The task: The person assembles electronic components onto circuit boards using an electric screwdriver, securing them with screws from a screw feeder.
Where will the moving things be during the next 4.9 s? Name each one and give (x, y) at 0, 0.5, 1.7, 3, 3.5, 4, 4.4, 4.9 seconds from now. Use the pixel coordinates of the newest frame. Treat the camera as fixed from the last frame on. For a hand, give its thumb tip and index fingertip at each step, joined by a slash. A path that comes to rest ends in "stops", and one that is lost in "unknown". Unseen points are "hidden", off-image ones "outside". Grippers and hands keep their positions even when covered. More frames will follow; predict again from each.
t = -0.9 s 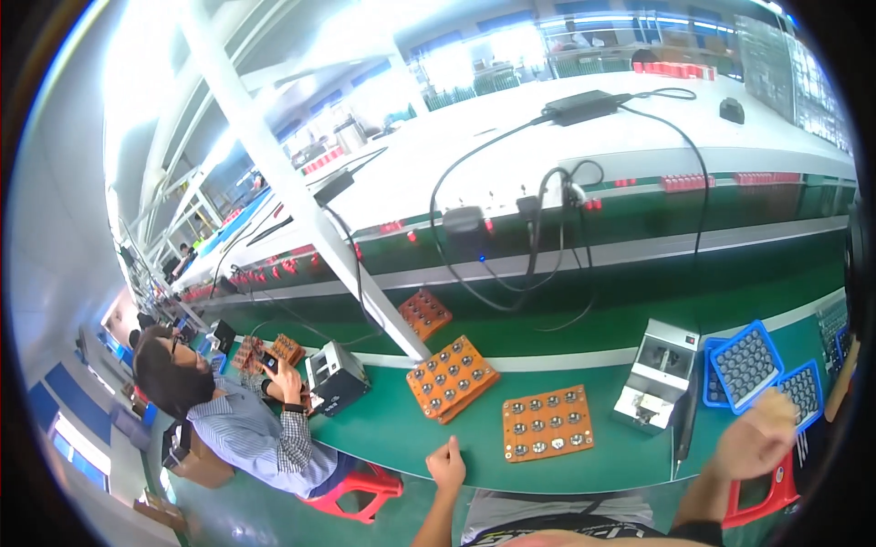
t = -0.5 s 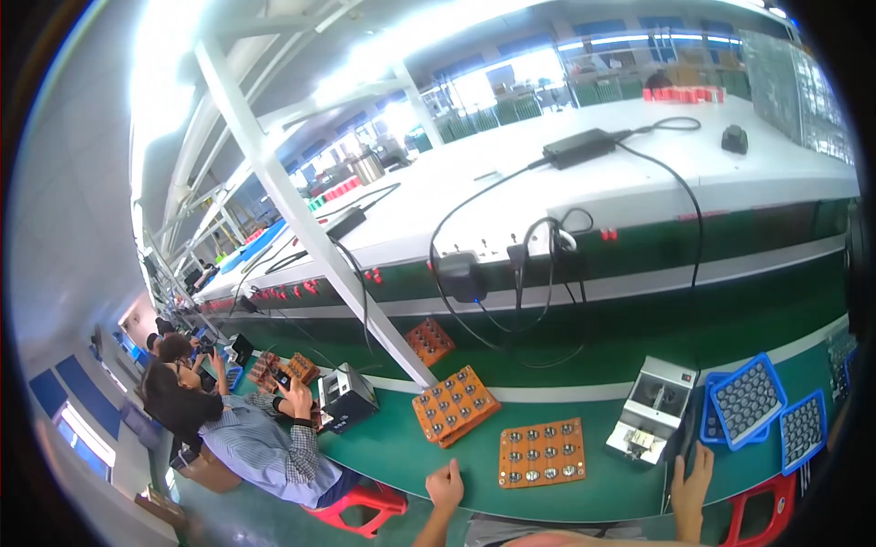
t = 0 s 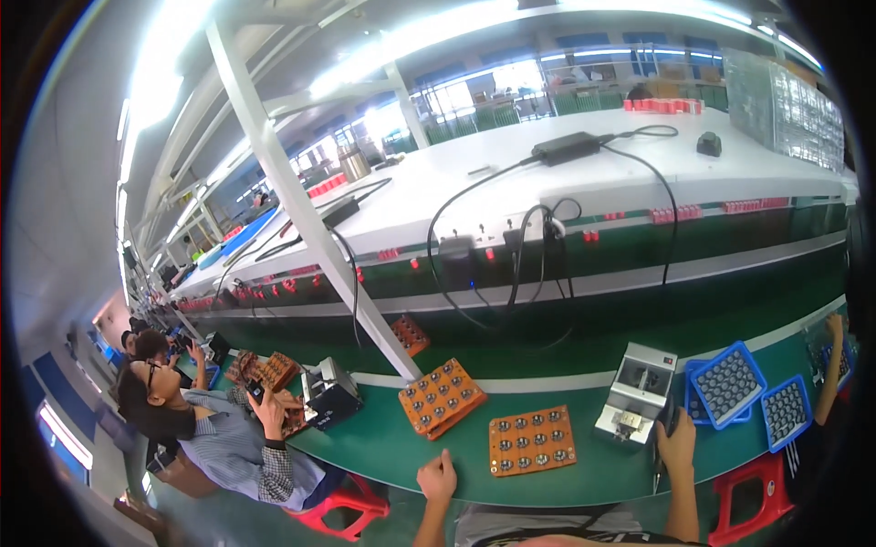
left hand: (447, 452)/(446, 467) (443, 452)/(441, 469) outside outside outside outside (469, 537)/(470, 540) outside
right hand: (661, 427)/(681, 408) (658, 418)/(678, 406) (666, 445)/(678, 442) (667, 452)/(684, 440) (667, 454)/(685, 440) (668, 452)/(690, 427) (662, 460)/(691, 432) (665, 463)/(689, 432)

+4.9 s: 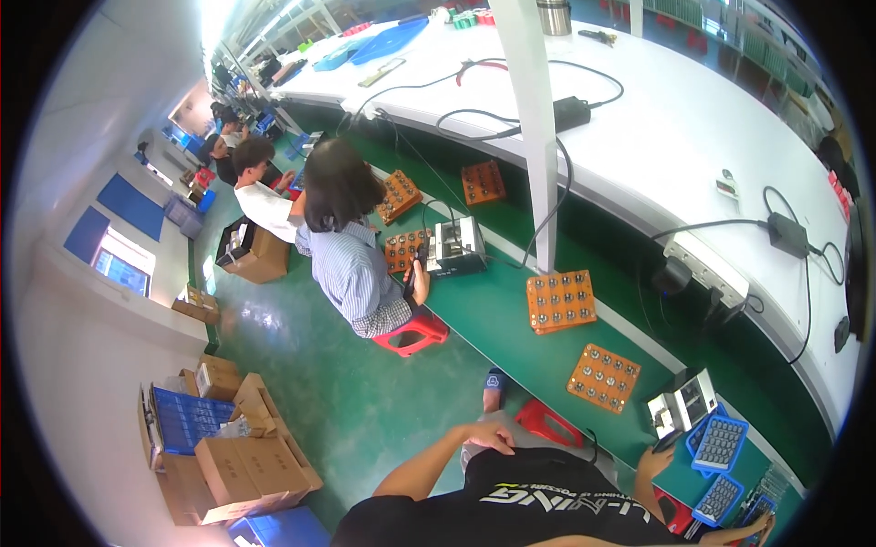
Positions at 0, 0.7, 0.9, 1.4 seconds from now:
left hand: (513, 450)/(509, 450) (520, 433)/(519, 433) (519, 433)/(518, 432) (540, 443)/(534, 439)
right hand: (652, 449)/(678, 443) (663, 441)/(681, 441) (668, 443)/(682, 443) (670, 433)/(684, 429)

